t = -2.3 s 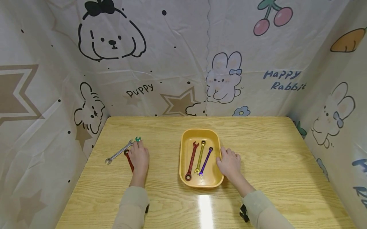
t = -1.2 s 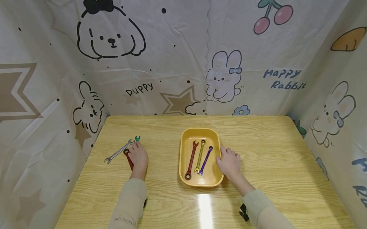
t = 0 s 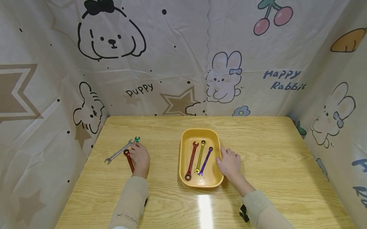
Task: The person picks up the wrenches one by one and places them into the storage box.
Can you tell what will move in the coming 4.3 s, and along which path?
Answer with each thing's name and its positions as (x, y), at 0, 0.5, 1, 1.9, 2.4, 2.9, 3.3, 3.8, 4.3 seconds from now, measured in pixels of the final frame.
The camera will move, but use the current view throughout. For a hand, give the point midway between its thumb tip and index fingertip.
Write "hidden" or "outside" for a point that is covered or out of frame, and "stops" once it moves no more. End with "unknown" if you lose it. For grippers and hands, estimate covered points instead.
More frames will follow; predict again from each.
teal green wrench: (138, 141) (137, 140) (137, 141) (137, 141) (137, 141) (140, 141) (143, 140) (149, 136) (154, 135)
left hand: (139, 145) (139, 145) (138, 145) (139, 145) (139, 146) (141, 145) (144, 145) (150, 142) (156, 141)

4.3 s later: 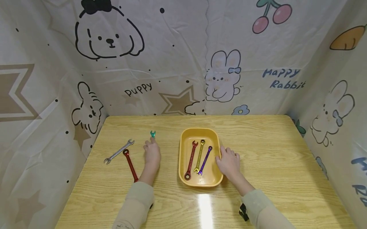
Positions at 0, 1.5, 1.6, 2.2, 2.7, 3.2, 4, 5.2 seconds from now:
teal green wrench: (153, 135) (170, 134) (171, 134) (179, 135) (187, 137) (194, 140) (201, 145) (204, 150)
left hand: (155, 140) (172, 141) (172, 140) (180, 141) (187, 143) (193, 146) (198, 151) (198, 154)

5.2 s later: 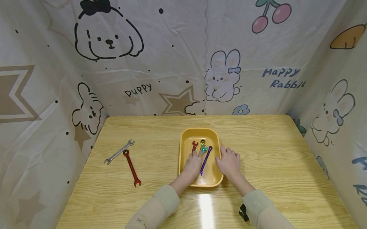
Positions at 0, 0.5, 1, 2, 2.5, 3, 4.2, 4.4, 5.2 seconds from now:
teal green wrench: (204, 150) (204, 151) (204, 152) (204, 152) (196, 164) stops
left hand: (198, 154) (198, 156) (199, 157) (200, 156) (194, 150) (185, 147) (154, 145) (149, 146) (138, 152)

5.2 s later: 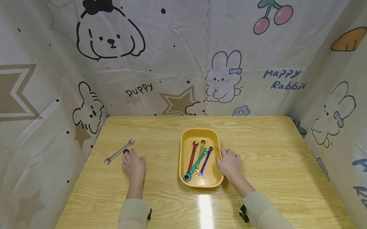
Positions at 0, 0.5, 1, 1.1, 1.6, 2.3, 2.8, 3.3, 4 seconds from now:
left hand: (138, 152) (134, 154) (131, 156) (131, 157) (130, 159) stops

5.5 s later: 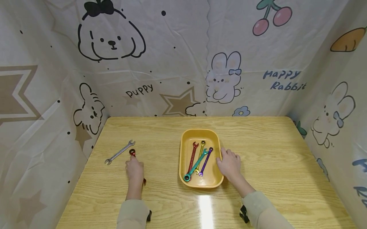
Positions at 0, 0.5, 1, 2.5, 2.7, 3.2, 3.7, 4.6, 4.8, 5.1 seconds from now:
dark red wrench: (133, 154) (134, 154) (136, 152) (153, 146) (156, 145) (163, 143) (170, 142) (180, 139) (182, 138) (186, 138)
left hand: (138, 160) (139, 160) (139, 158) (153, 150) (156, 149) (163, 147) (169, 146) (179, 144) (182, 143) (186, 143)

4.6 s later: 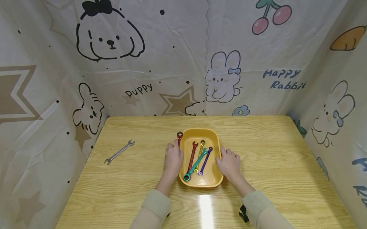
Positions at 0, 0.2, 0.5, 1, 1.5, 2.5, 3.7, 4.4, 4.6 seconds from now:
dark red wrench: (179, 139) (182, 138) (186, 137) (193, 138) (200, 141) (208, 150) (211, 152) stops
left hand: (179, 144) (181, 143) (185, 143) (192, 144) (198, 147) (205, 153) (206, 159) stops

